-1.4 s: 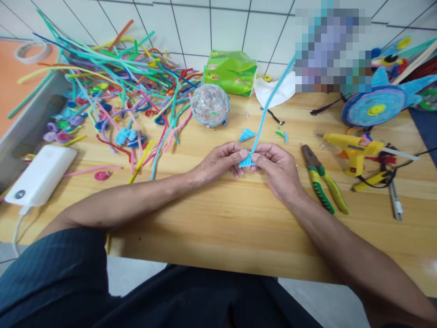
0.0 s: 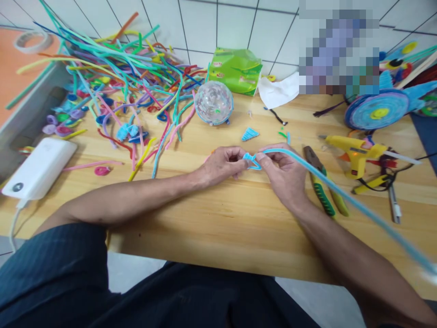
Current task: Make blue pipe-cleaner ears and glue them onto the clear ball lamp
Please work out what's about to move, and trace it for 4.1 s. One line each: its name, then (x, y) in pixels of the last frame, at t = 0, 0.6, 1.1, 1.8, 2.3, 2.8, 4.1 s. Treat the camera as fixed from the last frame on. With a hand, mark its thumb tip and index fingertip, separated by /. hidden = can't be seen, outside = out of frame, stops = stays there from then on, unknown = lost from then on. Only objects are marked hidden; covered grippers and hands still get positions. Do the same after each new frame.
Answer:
left hand: (260, 165)/(247, 166) (256, 157)/(245, 160) (254, 153)/(251, 157) (253, 149)/(249, 157) (254, 149)/(250, 157) (254, 153)/(249, 159) (259, 163)/(246, 165)
right hand: (256, 153)/(258, 155) (251, 162)/(248, 160) (252, 163)/(248, 158) (254, 164)/(246, 159) (250, 156)/(256, 165) (249, 161)/(255, 168) (255, 159)/(252, 158)

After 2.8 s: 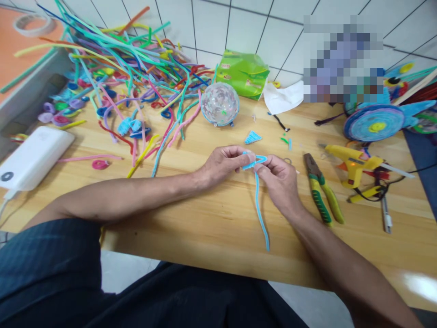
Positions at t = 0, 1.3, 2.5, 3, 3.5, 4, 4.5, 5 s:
left hand: (259, 157)/(252, 163) (263, 167)/(249, 168) (259, 154)/(253, 158) (258, 155)/(253, 158) (260, 154)/(252, 162) (257, 149)/(253, 162) (257, 165)/(249, 169) (259, 167)/(244, 172)
right hand: (253, 165)/(257, 172) (258, 163)/(255, 161) (255, 167)/(251, 162) (255, 167)/(250, 163) (257, 168)/(251, 166) (260, 162)/(258, 163) (260, 161)/(259, 165) (261, 160)/(262, 161)

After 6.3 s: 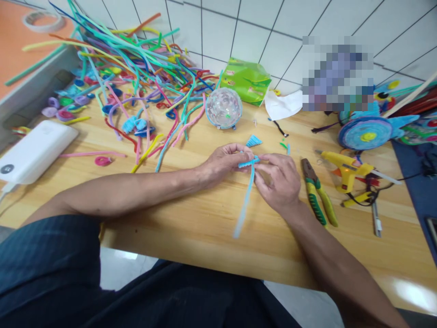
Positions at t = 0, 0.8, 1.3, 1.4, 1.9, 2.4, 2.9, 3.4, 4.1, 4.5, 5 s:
blue pipe cleaner with folded end: (251, 163) (252, 165) (254, 172) (254, 170) (253, 159) (252, 162) (250, 169) (251, 162) (253, 169) (251, 157) (250, 155)
left hand: (257, 156)/(251, 156) (260, 171)/(251, 170) (254, 175)/(250, 177) (255, 173)/(250, 176) (257, 161)/(251, 162) (258, 156)/(250, 161) (256, 160)/(251, 167) (260, 170)/(248, 173) (255, 173)/(253, 178) (257, 161)/(254, 166) (262, 159)/(256, 164)
right hand: (254, 169)/(251, 168) (255, 165)/(256, 160) (254, 165)/(255, 166) (256, 164)/(256, 166) (258, 166)/(253, 167) (257, 166)/(251, 168) (256, 167)/(253, 167) (259, 164)/(257, 163) (261, 161)/(264, 165) (256, 169)/(254, 167) (255, 170)/(249, 167)

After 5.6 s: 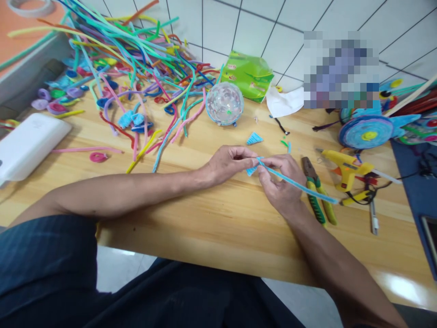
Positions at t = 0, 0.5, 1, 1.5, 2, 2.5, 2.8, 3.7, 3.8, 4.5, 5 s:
blue pipe cleaner with folded end: (255, 166) (252, 167) (251, 164) (251, 167) (253, 162) (252, 162) (248, 156) (250, 159) (251, 159) (250, 159) (248, 152)
left hand: (265, 165)/(257, 164) (263, 161)/(256, 162) (256, 149)/(253, 159) (261, 156)/(254, 161) (256, 166)/(254, 170) (257, 168)/(251, 170) (253, 160)/(248, 163) (258, 151)/(253, 157) (258, 152)/(254, 156) (254, 167)/(252, 170) (261, 156)/(251, 161)

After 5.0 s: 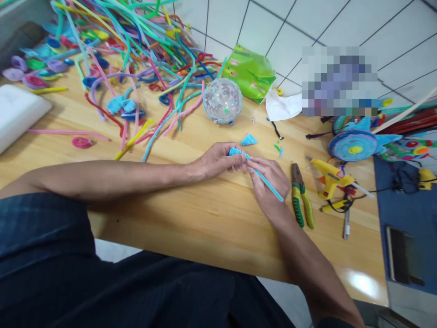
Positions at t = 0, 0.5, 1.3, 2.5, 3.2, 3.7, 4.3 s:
blue pipe cleaner with folded end: (240, 154) (239, 153) (243, 160) (243, 161) (241, 168) (243, 167) (250, 168)
right hand: (250, 168)/(244, 164) (248, 169)/(242, 165) (250, 169)/(247, 166) (247, 167)/(245, 166) (245, 168)/(246, 165) (249, 167)/(250, 168) (247, 168)/(253, 167)

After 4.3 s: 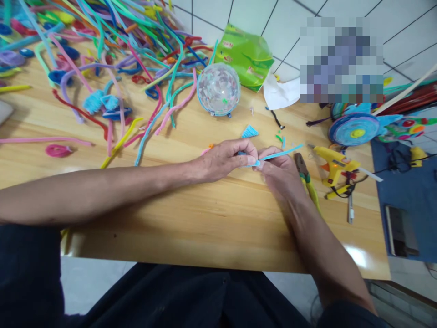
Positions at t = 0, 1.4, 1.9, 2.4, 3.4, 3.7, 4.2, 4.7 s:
blue pipe cleaner with folded end: (256, 162) (246, 159) (245, 164) (247, 165) (250, 170) (250, 171) (254, 170) (257, 167)
left hand: (259, 161)/(253, 164) (254, 152)/(247, 152) (264, 155)/(247, 151) (259, 157)/(249, 158) (265, 166)/(249, 165) (265, 169)/(250, 167) (266, 166)/(253, 168) (262, 167)/(257, 164)
right hand: (253, 163)/(258, 161) (257, 165)/(249, 166) (259, 161)/(258, 161) (261, 159)/(261, 158) (254, 162)/(254, 155) (254, 162)/(250, 153) (254, 161)/(258, 157) (259, 158)/(263, 158)

